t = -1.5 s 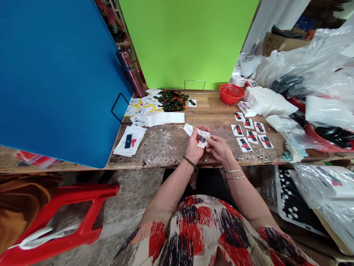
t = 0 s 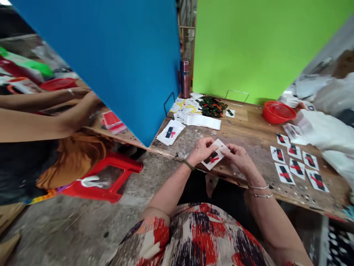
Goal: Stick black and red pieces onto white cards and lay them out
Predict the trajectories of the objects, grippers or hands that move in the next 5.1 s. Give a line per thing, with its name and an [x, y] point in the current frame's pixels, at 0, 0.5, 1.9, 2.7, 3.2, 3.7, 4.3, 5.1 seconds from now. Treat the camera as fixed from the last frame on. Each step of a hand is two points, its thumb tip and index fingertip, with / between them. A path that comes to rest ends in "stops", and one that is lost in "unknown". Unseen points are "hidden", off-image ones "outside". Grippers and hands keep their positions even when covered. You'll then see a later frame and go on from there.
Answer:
small white plastic sleeve: [213, 154] [179, 135] [170, 131] stops
white card with black and red pieces: [212, 157] [177, 138] [169, 133] stops
small white plastic sleeve: hidden hidden [214, 134] [241, 147] [240, 148] [239, 148] [232, 149] [228, 142]
left hand: [218, 146]/[215, 150] [178, 123]/[176, 131] [218, 131]/[212, 126] [244, 156]/[239, 154] [232, 153]/[232, 152] [232, 153]/[232, 155] [241, 140]/[241, 145] [234, 135]/[234, 139]
right hand: [220, 149]/[221, 152] [206, 133]/[204, 132] [223, 131]/[223, 132] [238, 155]/[238, 158] [233, 153]/[233, 156] [238, 153]/[236, 151] [239, 152]/[245, 146] [280, 137]/[286, 138]

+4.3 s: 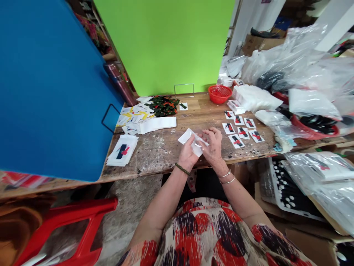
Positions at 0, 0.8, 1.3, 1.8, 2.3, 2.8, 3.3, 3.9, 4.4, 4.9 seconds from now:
small white plastic sleeve: [191, 141] [186, 136] [184, 137] [183, 136] [176, 136] [179, 139] stops
white card with black and red pieces: [230, 115] [230, 115] [230, 115] [218, 124] [197, 142] [193, 151] [194, 151] [192, 147] [189, 146] [183, 143]
left hand: [195, 130]/[197, 135] [189, 128]/[191, 131] [188, 130]/[189, 132] [185, 129]/[186, 130] [175, 126]/[178, 130] [180, 128]/[183, 132] [182, 129]/[185, 132] [183, 130]/[186, 133] [180, 131]/[185, 134] [181, 134]/[185, 135]
right hand: [198, 141]/[201, 133] [227, 114]/[232, 113] [227, 115]/[232, 108] unknown

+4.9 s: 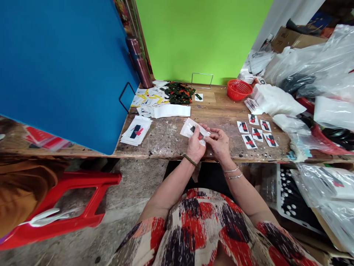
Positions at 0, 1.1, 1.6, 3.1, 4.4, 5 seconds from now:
small white plastic sleeve: [195, 131] [209, 137] [213, 139] [163, 133] [140, 126] [137, 130]
white card with black and red pieces: [197, 133] [208, 138] [211, 143] [164, 138] [140, 128] [137, 131]
left hand: [196, 125]/[200, 125] [202, 128]/[202, 131] [210, 135]/[208, 134] [161, 128]/[159, 121] [145, 126]/[144, 121] [177, 130]/[177, 128]
right hand: [203, 137]/[211, 131] [212, 135]/[216, 136] [215, 136]/[221, 137] [161, 127]/[168, 131] unknown

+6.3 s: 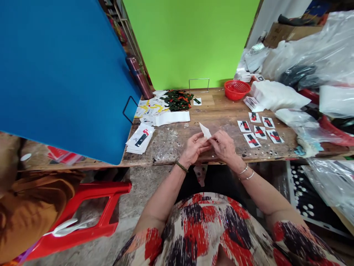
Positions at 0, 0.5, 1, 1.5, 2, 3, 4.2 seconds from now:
small white plastic sleeve: [205, 132] [216, 134] [218, 136] [218, 133] [209, 141] [207, 133] [193, 135]
white card with black and red pieces: [244, 126] [244, 126] [244, 126] [244, 126] [244, 126] [244, 126] [236, 122]
left hand: [208, 137]/[206, 135] [212, 140]/[210, 144] [208, 143]/[209, 144] [209, 142]/[209, 146] [209, 134]/[212, 135] [208, 126]/[210, 129] [198, 126]/[200, 130]
right hand: [211, 139]/[210, 143] [209, 143]/[211, 145] [211, 143]/[211, 145] [215, 143]/[212, 144] [216, 139]/[214, 139] [244, 127]/[249, 125] [231, 122]/[237, 118]

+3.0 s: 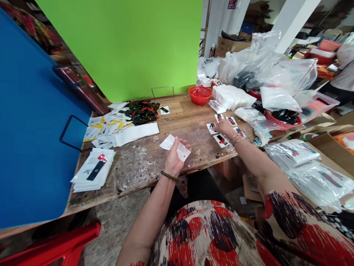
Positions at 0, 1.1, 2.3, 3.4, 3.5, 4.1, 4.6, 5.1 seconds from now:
small white plastic sleeve: [175, 148] [164, 152] [163, 151] [166, 154] [167, 154] [166, 152] [168, 152] [180, 154]
white card with black and red pieces: [212, 128] [204, 127] [181, 158] [177, 156] [177, 156] [171, 153] [171, 153] [181, 154]
left hand: [178, 137]/[181, 140] [168, 139]/[171, 143] [168, 136]/[171, 139] [167, 142]/[173, 144] [167, 141]/[173, 144] [168, 140]/[174, 143] [172, 143]/[177, 141] [175, 144]/[179, 144]
right hand: [214, 129]/[218, 126] [201, 127]/[205, 123] [179, 158]/[186, 148] [178, 155]/[187, 142] [177, 155]/[186, 143] [177, 153]/[185, 145] [178, 151]/[180, 147] [184, 151]/[192, 149]

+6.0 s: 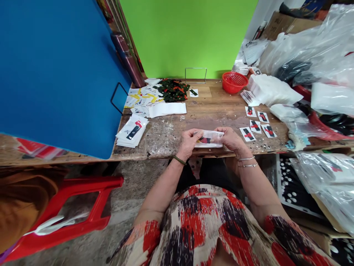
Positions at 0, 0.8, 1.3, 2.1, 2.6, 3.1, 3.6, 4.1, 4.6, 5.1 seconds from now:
small white plastic sleeve: [209, 139] [189, 134] [145, 125] [135, 125] [131, 131] stops
white card with black and red pieces: [206, 140] [188, 139] hidden hidden [131, 132] stops
small white plastic sleeve: hidden hidden hidden [175, 109] [171, 97] [192, 113] [209, 123] [207, 126] [205, 123] [203, 125]
left hand: [205, 132]/[204, 133] [192, 126]/[193, 132] [153, 130]/[140, 111] [142, 126]/[138, 120] [171, 119]/[163, 112] [192, 116]/[187, 114] [209, 130]/[205, 132] [206, 131]/[203, 134] [203, 131]/[201, 133] [203, 131]/[200, 138]
right hand: [209, 142]/[212, 137] [192, 132]/[196, 136] [144, 123]/[151, 127] [182, 115]/[180, 112] [181, 98]/[181, 102] [201, 121]/[202, 124] [205, 133]/[208, 137] [204, 133]/[207, 136] [204, 133]/[202, 134] [208, 131]/[204, 127]

